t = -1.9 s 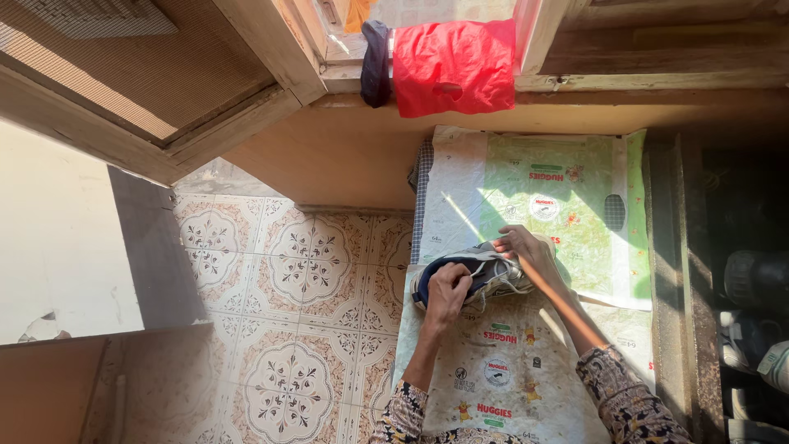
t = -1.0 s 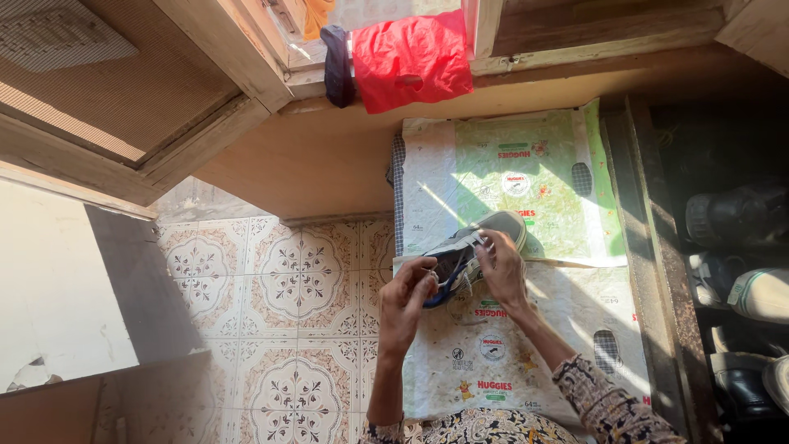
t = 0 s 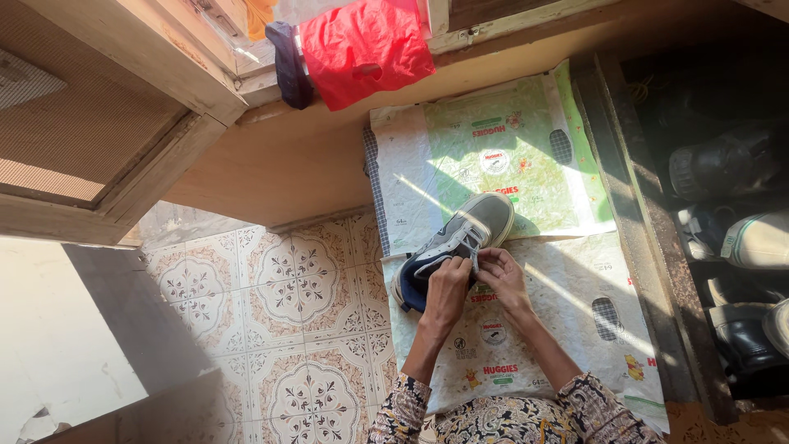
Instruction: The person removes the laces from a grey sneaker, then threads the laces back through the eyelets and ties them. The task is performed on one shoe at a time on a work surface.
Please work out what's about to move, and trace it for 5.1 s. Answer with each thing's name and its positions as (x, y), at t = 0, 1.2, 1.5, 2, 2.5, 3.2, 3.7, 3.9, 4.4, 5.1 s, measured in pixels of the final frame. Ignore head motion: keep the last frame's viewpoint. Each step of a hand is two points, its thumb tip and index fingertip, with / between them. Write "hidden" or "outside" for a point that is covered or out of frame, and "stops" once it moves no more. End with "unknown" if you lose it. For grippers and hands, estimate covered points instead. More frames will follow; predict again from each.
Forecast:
grey sneaker with navy lining: (456, 245) (456, 245) (459, 261) (460, 261) (462, 259) (460, 258) (463, 254) (462, 256) (445, 273) (449, 282)
white shoelace: (467, 245) (474, 245) (503, 260) (473, 275) (471, 271) (466, 261) (471, 262) (467, 257) (446, 276) (432, 310)
left hand: (467, 272)/(468, 269) (457, 276)/(455, 248) (437, 289)/(443, 280) (443, 260)/(447, 257) (454, 253)/(458, 252) (441, 256)/(438, 257) (458, 256)/(454, 249) (432, 257)/(435, 261) (387, 290)/(392, 297) (418, 318)/(422, 308)
right hand: (476, 270)/(480, 252) (494, 252)/(493, 249) (625, 214)/(627, 210) (466, 253)/(462, 248) (458, 250)/(456, 246) (463, 249)/(460, 245) (465, 243)/(462, 239) (496, 269)/(485, 227) (472, 289)/(441, 243) (440, 294)/(430, 276)

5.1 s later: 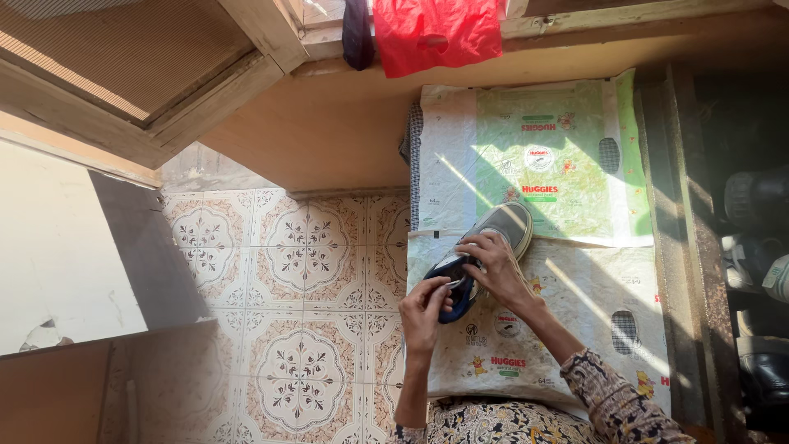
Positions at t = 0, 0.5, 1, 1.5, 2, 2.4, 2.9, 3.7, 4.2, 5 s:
grey sneaker with navy lining: (478, 259) (472, 259) (479, 258) (479, 251) (482, 250) (481, 247) (481, 249) (475, 249) (473, 249) (450, 274)
white shoelace: (459, 281) (466, 266) (482, 251) (485, 244) (486, 244) (485, 241) (486, 237) (481, 240) (478, 239) (440, 260)
left hand: (443, 286)/(448, 278) (452, 263)/(451, 264) (454, 276)/(452, 275) (480, 278)/(478, 279) (473, 274)/(471, 272) (464, 281)/(465, 272) (484, 276)/(486, 248) (475, 266)/(484, 257) (484, 273)/(481, 265) (458, 289)/(456, 284)
right hand: (467, 269)/(461, 249) (459, 247)/(449, 240) (461, 292)/(486, 270) (492, 294)/(501, 273) (481, 299)/(499, 269) (488, 292)/(496, 271) (492, 278)/(494, 262) (502, 275)/(506, 258) (503, 273)/(504, 253) (475, 293)/(468, 266)

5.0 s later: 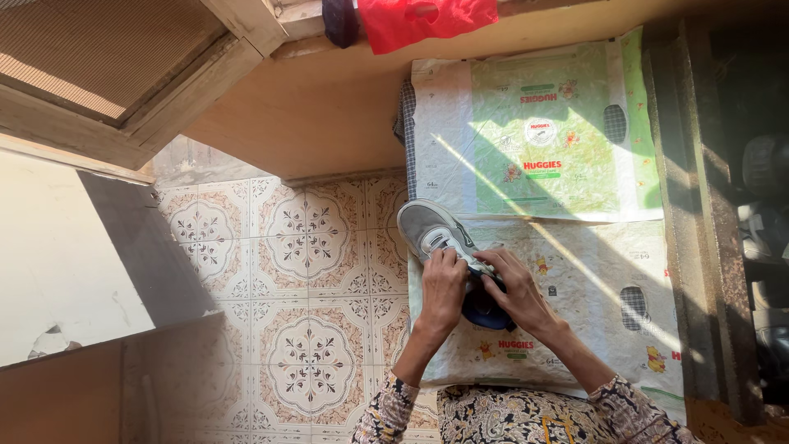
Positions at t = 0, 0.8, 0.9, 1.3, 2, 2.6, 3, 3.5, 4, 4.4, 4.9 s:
grey sneaker with navy lining: (456, 261) (445, 274) (448, 276) (464, 276) (455, 275) (459, 269) (461, 269) (463, 265) (460, 266) (471, 264) (465, 248)
white shoelace: (445, 247) (429, 275) (433, 274) (458, 267) (443, 271) (445, 268) (450, 265) (451, 262) (452, 261) (468, 256) (516, 263)
left hand: (465, 276)/(462, 271) (411, 283)/(410, 275) (406, 278)/(405, 271) (458, 289)/(458, 278) (439, 301)/(439, 290) (481, 332)/(486, 309) (482, 298)/(482, 290) (492, 283)/(489, 280) (496, 275)/(493, 275) (475, 308)/(434, 275) (438, 285)/(426, 254)
right hand: (482, 279)/(474, 253) (468, 285)/(465, 280) (470, 288)/(460, 283) (477, 292)/(472, 266) (480, 293)/(469, 269) (490, 316)/(477, 283) (497, 292)/(492, 273) (508, 286)/(500, 268) (513, 275)/(503, 269) (534, 253)/(525, 250) (651, 215)/(648, 213)

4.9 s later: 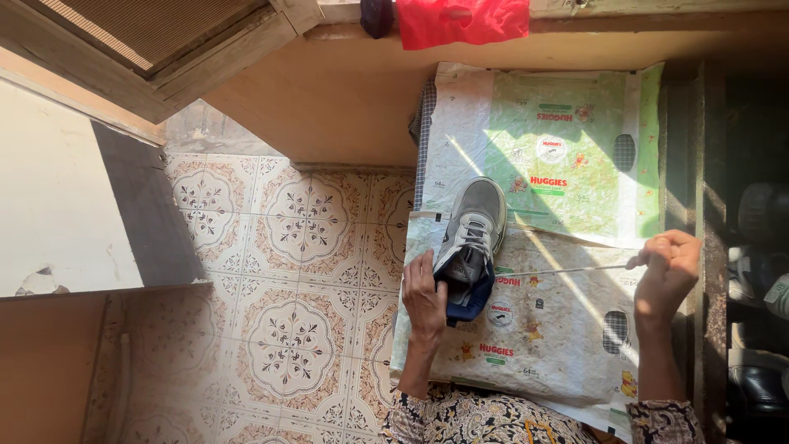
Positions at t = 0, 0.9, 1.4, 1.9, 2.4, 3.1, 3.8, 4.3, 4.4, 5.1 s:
grey sneaker with navy lining: (471, 248) (482, 254) (473, 255) (466, 257) (466, 263) (463, 264) (462, 262) (459, 261) (462, 261) (471, 267)
white shoelace: (518, 271) (483, 245) (478, 238) (480, 236) (455, 266) (463, 258) (467, 257) (461, 256) (462, 257) (480, 260)
left hand: (439, 280)/(433, 247) (478, 284)/(475, 279) (457, 236)/(464, 238) (476, 241)/(479, 232) (463, 277)/(467, 271) (452, 254)/(453, 243) (459, 245)/(462, 241) (454, 248)/(453, 237) (456, 256)/(452, 230) (469, 249)/(472, 241)
right hand: (658, 243)/(655, 241) (497, 274)/(502, 243) (492, 272)/(495, 244) (459, 263)/(456, 248) (454, 251)/(441, 242) (471, 261)/(472, 259) (477, 255)/(474, 254) (464, 248)/(466, 240) (468, 246)/(471, 241) (487, 258)/(486, 246)

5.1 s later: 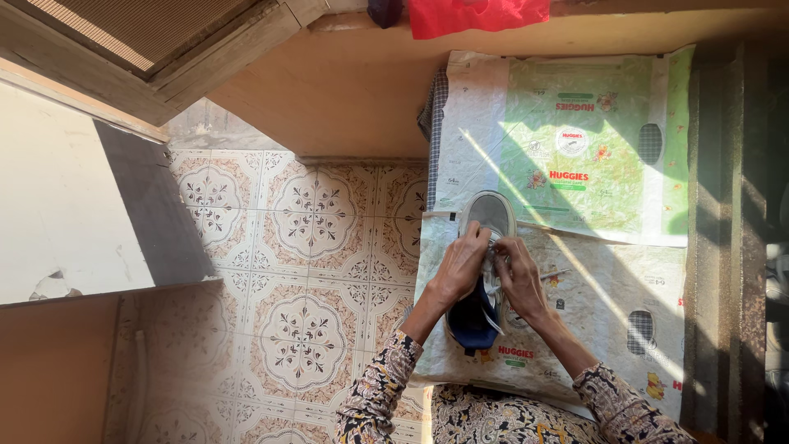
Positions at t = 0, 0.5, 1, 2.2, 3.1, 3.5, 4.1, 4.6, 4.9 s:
white shoelace: (489, 261) (485, 265) (489, 256) (489, 257) (494, 263) (493, 260) (480, 252) (477, 250) (476, 247)
left hand: (478, 250)/(481, 241) (476, 245)/(477, 238) (479, 281)/(477, 237) (484, 270)/(486, 260) (483, 260)/(482, 257) (491, 260)/(485, 256) (453, 250)/(460, 236) (450, 269)/(453, 258) (453, 262)/(454, 256)
right hand: (497, 259)/(495, 247) (493, 261)/(494, 254) (499, 251)/(501, 244) (502, 252)/(501, 251) (510, 259)/(483, 221) (501, 262)/(485, 219) (505, 265)/(493, 221) (489, 256)/(492, 251) (492, 250)/(491, 246)

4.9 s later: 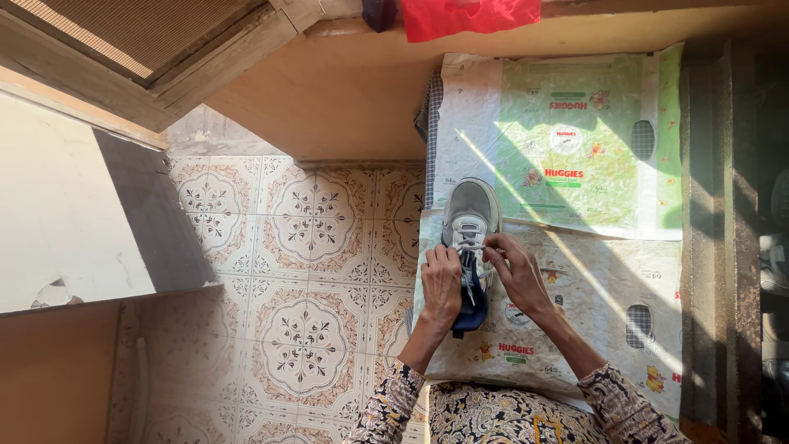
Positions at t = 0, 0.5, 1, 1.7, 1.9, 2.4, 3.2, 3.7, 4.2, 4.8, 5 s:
grey sneaker with navy lining: (470, 254) (471, 256) (470, 258) (472, 245) (471, 242) (463, 240) (461, 244) (467, 242) (471, 244) (476, 222) (473, 224)
white shoelace: (471, 247) (474, 248) (474, 245) (473, 234) (471, 230) (464, 233) (463, 234) (471, 233) (480, 234) (484, 225) (478, 237)
left hand: (449, 262)/(450, 256) (464, 288)/(470, 276) (458, 289)/(455, 284) (459, 280)/(459, 254) (462, 267)/(459, 248) (476, 262)/(475, 260) (478, 257)/(480, 258) (479, 253)/(473, 243) (437, 279)/(428, 249) (453, 246)/(452, 225) (453, 249)/(451, 242)
right hand: (487, 249)/(486, 245) (489, 249)/(489, 224) (476, 290)/(495, 261) (482, 268)/(496, 243) (480, 264)/(490, 247) (485, 269)/(488, 248) (494, 263)/(484, 248) (491, 260)/(488, 247) (526, 231)/(525, 233) (503, 224)/(494, 218) (466, 218)/(463, 212)

